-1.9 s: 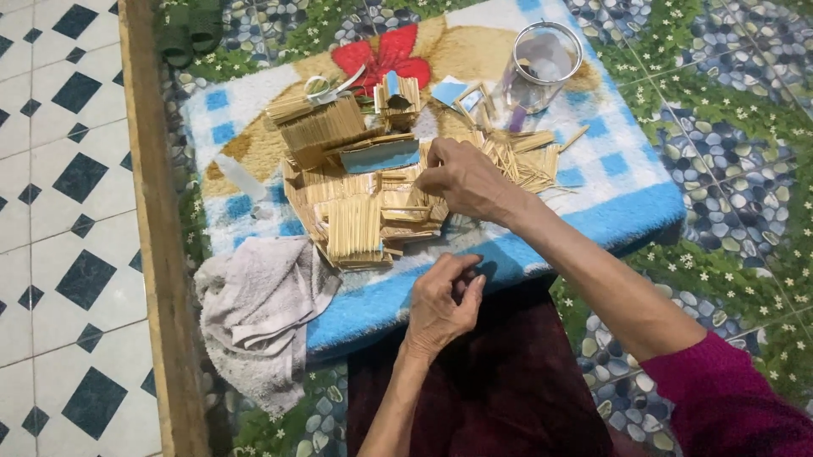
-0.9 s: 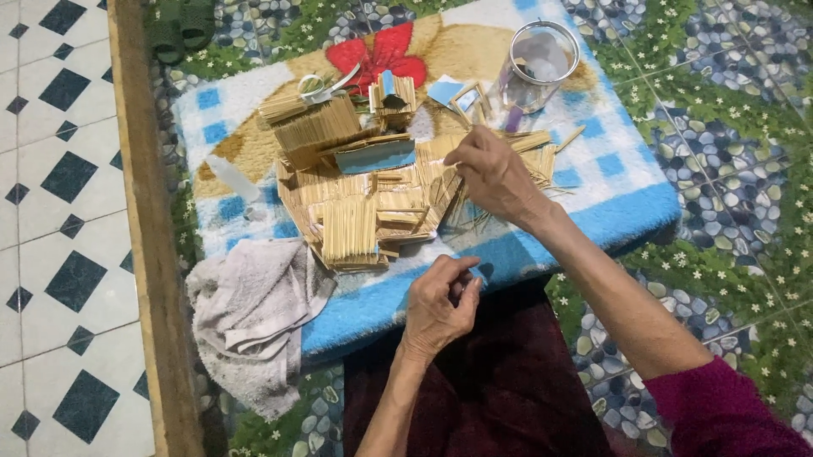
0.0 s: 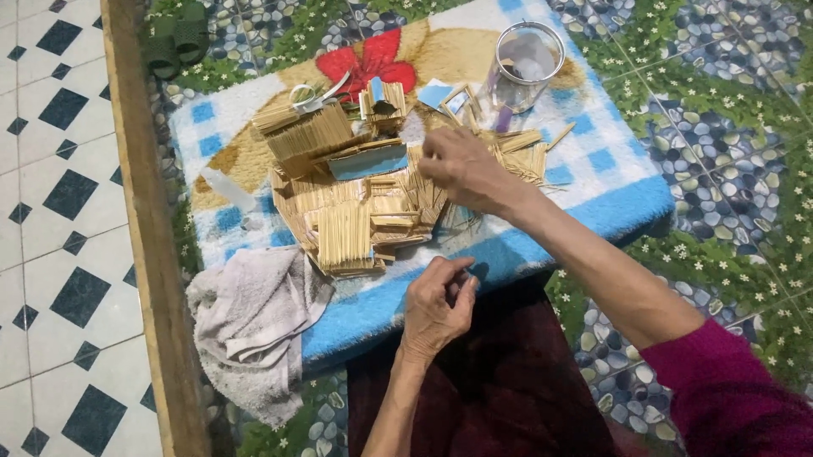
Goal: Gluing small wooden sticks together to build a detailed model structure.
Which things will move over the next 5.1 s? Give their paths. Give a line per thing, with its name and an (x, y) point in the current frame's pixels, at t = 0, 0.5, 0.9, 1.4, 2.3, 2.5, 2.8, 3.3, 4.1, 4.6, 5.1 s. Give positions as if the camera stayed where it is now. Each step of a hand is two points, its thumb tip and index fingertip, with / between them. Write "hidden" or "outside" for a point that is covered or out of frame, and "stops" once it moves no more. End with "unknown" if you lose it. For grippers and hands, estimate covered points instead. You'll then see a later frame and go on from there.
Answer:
thin wooden stick: hidden hidden hidden hidden hidden hidden hidden (510, 210) (486, 178) (447, 189) (439, 206)
left hand: (475, 277)/(475, 263) (486, 273)/(491, 259) (493, 228)/(499, 196) (453, 197)/(452, 157) (436, 193)/(434, 168) (455, 197)/(453, 166) (504, 230)/(493, 209) (484, 223)/(486, 225) (484, 233)/(486, 222) (464, 264)/(465, 260) (466, 271)/(468, 263)
right hand: (429, 170)/(422, 175) (562, 160)/(563, 159) (578, 154)/(576, 155) (582, 157)/(578, 162) (588, 154)/(581, 167) (588, 156)/(582, 166) (580, 161)/(579, 163) (513, 211)/(516, 198) (492, 169)/(493, 161) (449, 174)/(445, 176) (444, 198)/(441, 204)

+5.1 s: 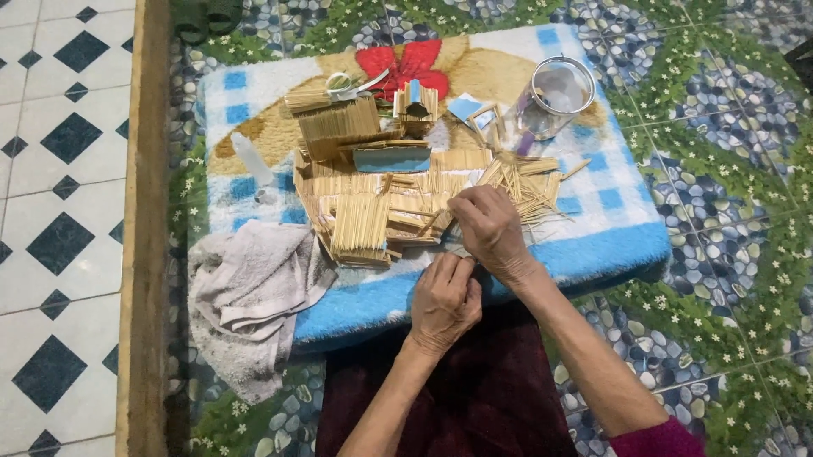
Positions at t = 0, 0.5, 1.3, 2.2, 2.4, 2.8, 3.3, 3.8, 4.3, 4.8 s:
thin wooden stick: (448, 209) (508, 208) (489, 232) (458, 201) (455, 201) (455, 197) (453, 199) (438, 214) stops
left hand: (467, 276)/(471, 269) (472, 271)/(474, 263) (466, 262)/(467, 257) (455, 269)/(461, 256) (455, 270)/(461, 255) (456, 272)/(462, 257) stops
right hand: (455, 203)/(451, 208) (517, 205)/(511, 201) (505, 216)/(494, 220) (460, 182)/(463, 183) (459, 181)/(461, 184) (459, 178)/(464, 184) (457, 186)/(464, 192) (457, 200)/(441, 206) (459, 200)/(444, 209) (458, 205)/(451, 221)

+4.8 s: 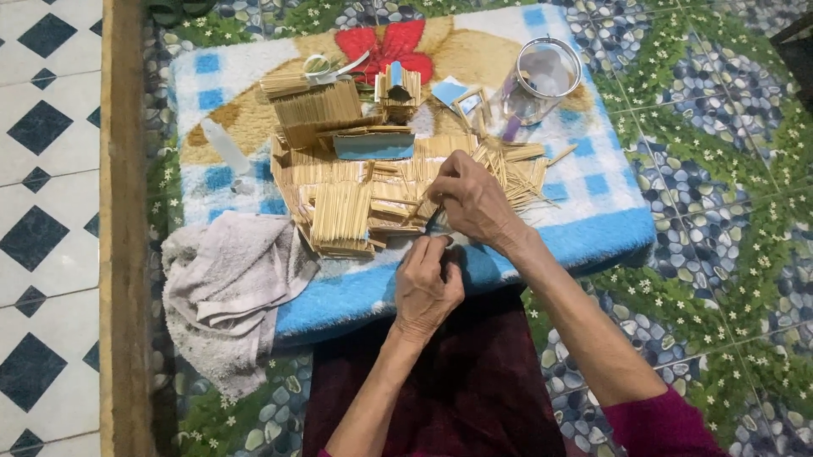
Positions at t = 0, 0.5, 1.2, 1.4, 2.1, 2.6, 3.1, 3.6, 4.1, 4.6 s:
thin wooden stick: (428, 201) (426, 203) (433, 201) (434, 201) (452, 203) (457, 196) (452, 197) (452, 196) (449, 198) (448, 201)
right hand: (443, 188)/(436, 205) (442, 190)/(430, 204) (458, 188)/(442, 203) (460, 187)/(442, 201) (471, 203)/(459, 205) (480, 195)/(466, 197) (469, 192)/(457, 196) (474, 191)/(458, 192) (469, 195)/(454, 197) (468, 197)/(450, 201)

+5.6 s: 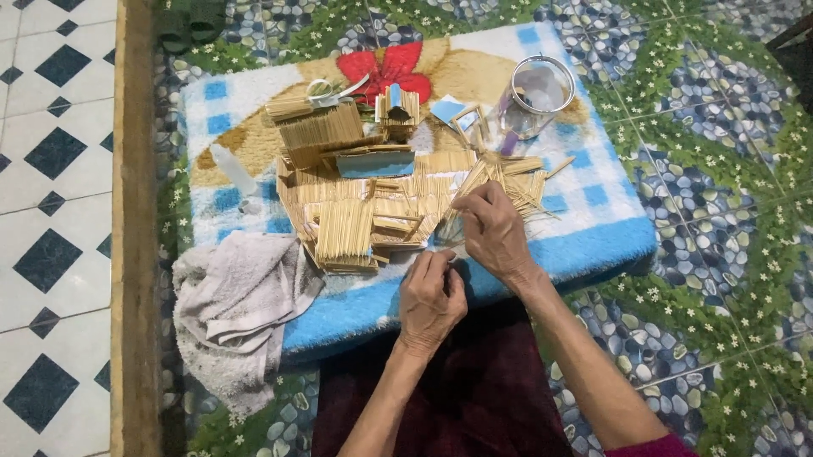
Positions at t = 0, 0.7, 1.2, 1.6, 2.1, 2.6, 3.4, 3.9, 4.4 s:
thin wooden stick: (450, 209) (434, 205) (429, 208) (434, 207) hidden hidden hidden hidden hidden
left hand: (449, 271)/(455, 259) (452, 267)/(456, 261) (450, 268)/(456, 261) (452, 267)/(456, 260) (453, 265)/(455, 261) (451, 267)/(458, 261) (456, 266)/(456, 260) (490, 236)/(490, 230) (507, 220)/(501, 224)
right hand: (470, 211)/(455, 212) (451, 193)/(435, 197) (452, 197)/(433, 205) (454, 196)/(439, 203) (478, 194)/(460, 197) (471, 224)/(454, 233) (546, 216)/(536, 207) (582, 202)/(584, 201) (598, 194)/(592, 202)

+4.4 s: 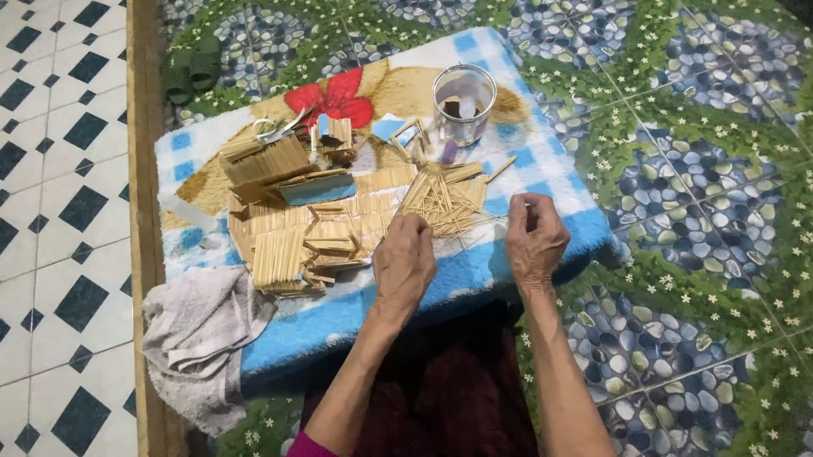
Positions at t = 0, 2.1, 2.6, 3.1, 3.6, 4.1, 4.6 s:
right hand: (520, 193)/(519, 201) (390, 224)/(393, 228) (386, 219)/(391, 224) (382, 227)/(387, 229) (394, 226)/(390, 221) (388, 224)/(378, 222) (386, 226)/(377, 223)

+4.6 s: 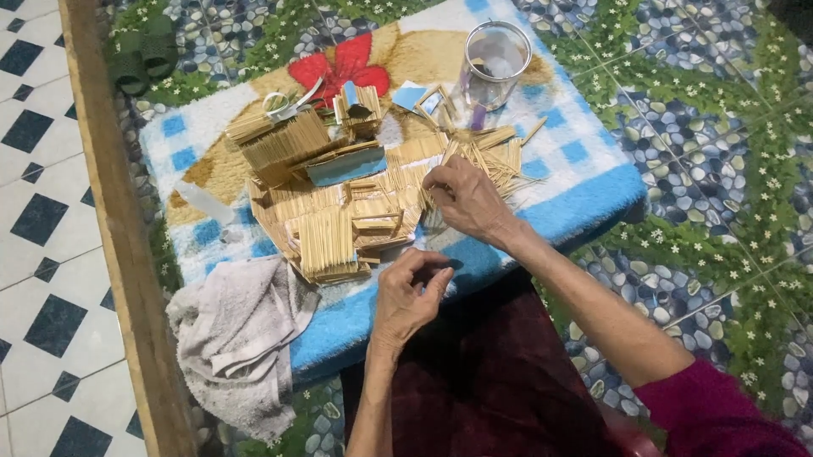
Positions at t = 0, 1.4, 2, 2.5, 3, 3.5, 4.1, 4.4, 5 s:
left hand: (453, 269)/(450, 264) (452, 269)/(448, 264) (452, 270)/(448, 265) (453, 270)/(450, 264) (497, 253)/(489, 245) (678, 231)/(667, 218) (469, 206)/(464, 171) (477, 217)/(478, 189) (470, 186)/(467, 175)
right hand: (439, 192)/(429, 190) (449, 198)/(437, 207) (448, 193)/(434, 196) (446, 195)/(432, 194) outside unknown

